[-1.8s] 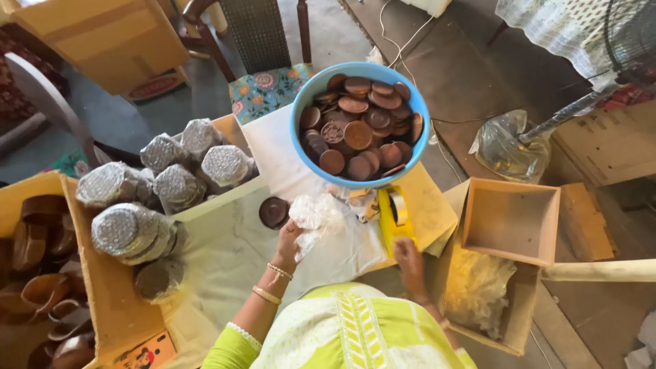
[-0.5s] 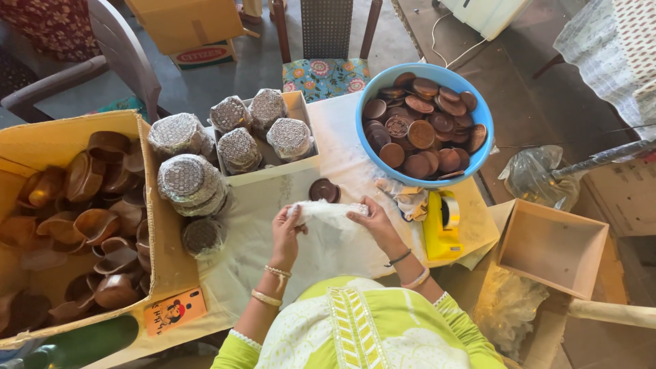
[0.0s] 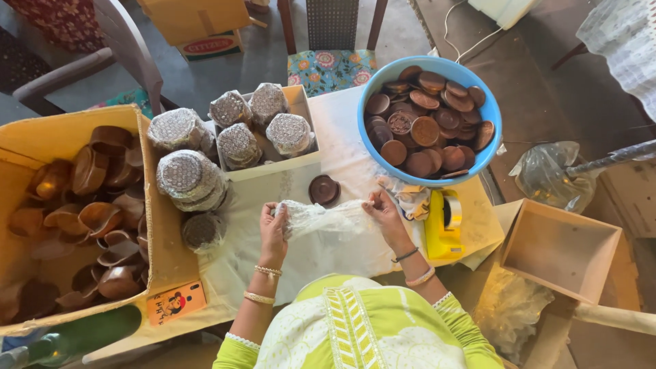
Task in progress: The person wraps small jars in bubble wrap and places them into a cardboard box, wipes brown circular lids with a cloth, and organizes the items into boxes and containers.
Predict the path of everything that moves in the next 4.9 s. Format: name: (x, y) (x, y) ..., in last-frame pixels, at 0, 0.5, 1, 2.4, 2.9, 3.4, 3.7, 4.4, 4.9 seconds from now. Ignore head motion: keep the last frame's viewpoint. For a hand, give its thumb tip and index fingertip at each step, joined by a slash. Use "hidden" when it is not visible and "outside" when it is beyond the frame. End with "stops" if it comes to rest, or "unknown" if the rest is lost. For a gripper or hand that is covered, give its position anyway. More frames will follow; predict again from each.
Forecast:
clear plastic wrapping sheet: (326, 217) (319, 224) (311, 224) (325, 222) (317, 226) (324, 225) (328, 224) (326, 225) (333, 223)
left hand: (283, 206)/(279, 208) (273, 214)/(272, 212) (312, 213)/(315, 206) (298, 196)/(298, 201) (286, 195)/(284, 200) (331, 237)/(331, 211) (330, 239)/(326, 207) (329, 246)/(329, 211) (333, 248)/(332, 210)
right hand: (365, 204)/(372, 202) (366, 241)/(368, 235) (313, 240)/(314, 204) (344, 238)/(337, 233) (353, 220)/(350, 225) (341, 225)/(348, 212) (360, 215)/(363, 212) (352, 217)/(346, 205) (366, 219)/(364, 210)

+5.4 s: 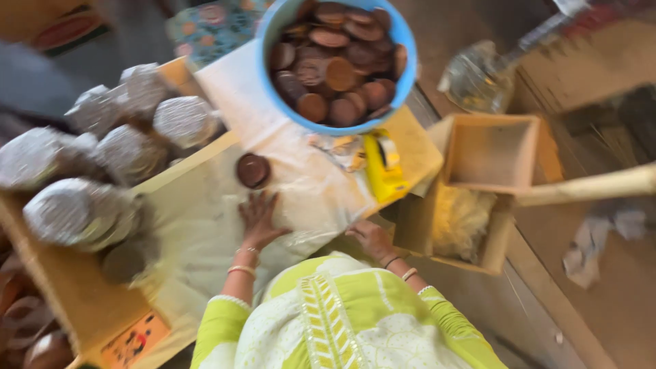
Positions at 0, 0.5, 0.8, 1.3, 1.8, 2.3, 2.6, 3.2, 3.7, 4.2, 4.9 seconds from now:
clear plastic wrapping sheet: (287, 210) (271, 217) (267, 216) (279, 216) (274, 218) (277, 236) (250, 217) (266, 224) (265, 220) stops
left hand: (292, 231)/(275, 193) (279, 243)/(261, 204) (273, 240)/(257, 202) (284, 242)/(265, 203) (283, 243)/(265, 204) (247, 270)/(246, 243) (186, 233)/(185, 232) (265, 243)/(245, 209) (258, 243)/(239, 208) (272, 218)/(268, 211) (272, 207)/(272, 199)
right hand: (347, 235)/(352, 232) (445, 240)/(449, 236) (413, 237)/(413, 235) (440, 235)/(439, 233) (318, 238)/(295, 217) (298, 202)/(296, 197) (276, 178)/(284, 173) (277, 195)/(266, 186) (301, 219)/(278, 189) (296, 202)/(274, 194) (285, 207)/(284, 202)

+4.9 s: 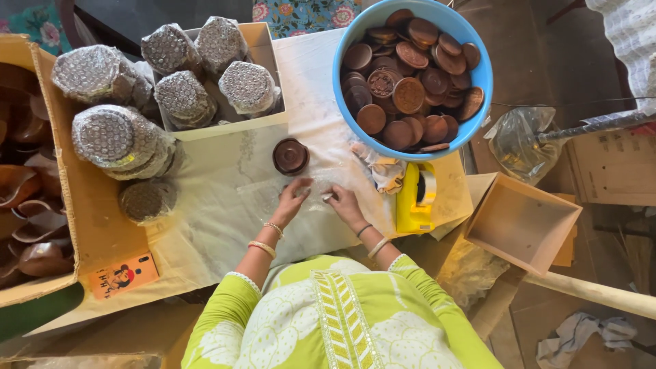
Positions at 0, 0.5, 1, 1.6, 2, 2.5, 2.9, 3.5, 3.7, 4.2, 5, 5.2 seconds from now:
clear plastic wrapping sheet: (302, 197) (305, 198) (304, 193) (296, 198) (296, 200) (295, 199) (307, 189) (297, 186) (297, 185) (298, 184) (293, 180) (285, 176)
small stack of brown round lids: (290, 157) (290, 157) (290, 157) (290, 157) (291, 157) (302, 161) (304, 170) (297, 167) (289, 175) stops
left hand: (312, 193)/(314, 185) (318, 222)/(317, 182) (318, 222)/(318, 181) (314, 228)/(314, 188) (313, 230)/(312, 189) (312, 230)/(312, 188) (313, 216)/(314, 175) (294, 206)/(279, 161) (293, 207)/(276, 162) (292, 207)/(278, 164) (299, 193)/(290, 168) (295, 192)/(288, 165)
right hand: (324, 198)/(325, 192) (409, 239)/(408, 233) (460, 270)/(472, 265) (334, 177)/(337, 166) (287, 158)/(292, 136) (298, 161)/(305, 147) (309, 164)/(306, 158) (293, 176)/(301, 153) (291, 185)/(284, 172) (307, 201)/(286, 189) (318, 190)/(311, 185) (298, 174)/(292, 169)

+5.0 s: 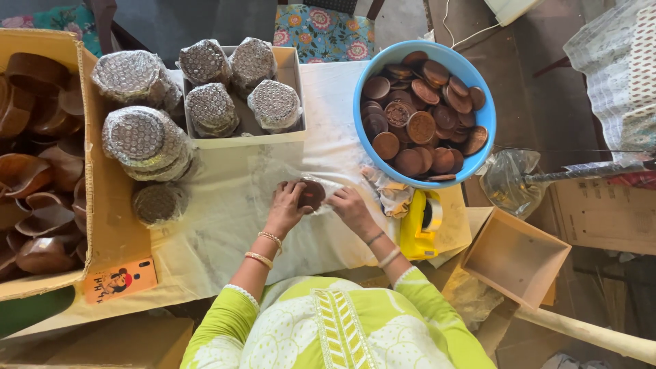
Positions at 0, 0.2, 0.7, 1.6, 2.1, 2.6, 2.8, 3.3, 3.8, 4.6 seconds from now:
clear plastic wrapping sheet: (308, 197) (300, 192) (291, 187) (296, 190) (305, 191) (308, 191) (308, 190) (302, 194) stops
left hand: (311, 210)/(305, 185) (307, 209)/(305, 182) (274, 178)/(275, 161) (301, 199)/(307, 189) (303, 197)/(303, 178) (302, 199)/(310, 189) stops
right hand: (331, 208)/(325, 203) (313, 192)/(307, 186) (309, 187)/(308, 187) (312, 171)/(312, 168) (317, 193)/(310, 188) (338, 206)/(336, 171) (338, 191)/(334, 178) (317, 192)/(311, 181) (324, 187)/(336, 165) (332, 188)/(317, 190)

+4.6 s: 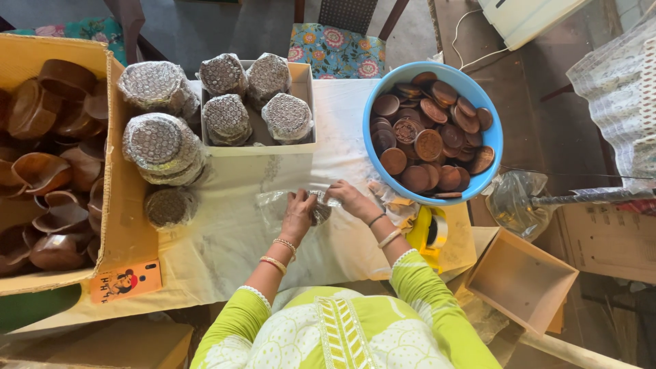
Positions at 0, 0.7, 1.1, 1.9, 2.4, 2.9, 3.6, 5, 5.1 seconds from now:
left hand: (310, 211)/(316, 200) (304, 209)/(309, 194) (304, 209)/(305, 194) (299, 198)/(303, 192) (290, 186)/(286, 183) (306, 175)/(300, 179) (316, 216)/(320, 209) (315, 217)/(319, 211) (313, 217)/(316, 212)
right hand: (340, 199)/(325, 200) (318, 201)/(314, 194) (318, 205)/(308, 198) (317, 206)/(310, 193) (319, 203)/(307, 200) (319, 202)/(307, 199) (321, 195)/(323, 190) (324, 196)/(316, 183) (331, 190)/(329, 187)

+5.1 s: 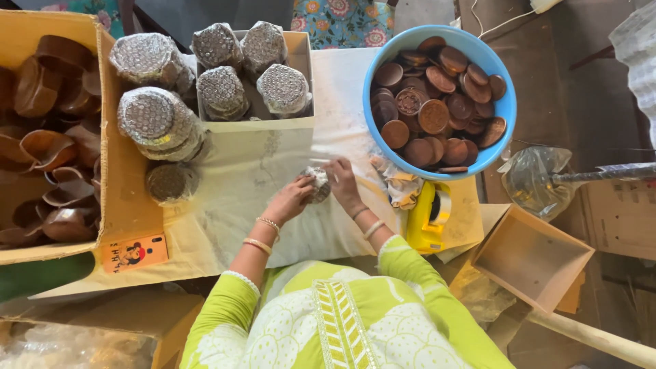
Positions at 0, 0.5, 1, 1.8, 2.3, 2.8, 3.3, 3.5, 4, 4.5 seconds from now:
left hand: (308, 197)/(312, 192) (307, 192)/(313, 190) (308, 192)/(315, 188) (310, 193)/(313, 183) (310, 190)/(308, 184) (309, 193)/(307, 171) (307, 189)/(315, 176) (308, 187)/(313, 174) (305, 188)/(306, 174) (288, 215)/(287, 190)
right hand: (327, 169)/(324, 166) (313, 211)/(308, 207) (314, 197)/(316, 195) (314, 186)/(312, 176) (313, 187)/(319, 168) (316, 191)/(315, 177) (313, 185)/(314, 175) (316, 181)/(315, 175) (312, 194)/(309, 173) (314, 193)/(309, 185)

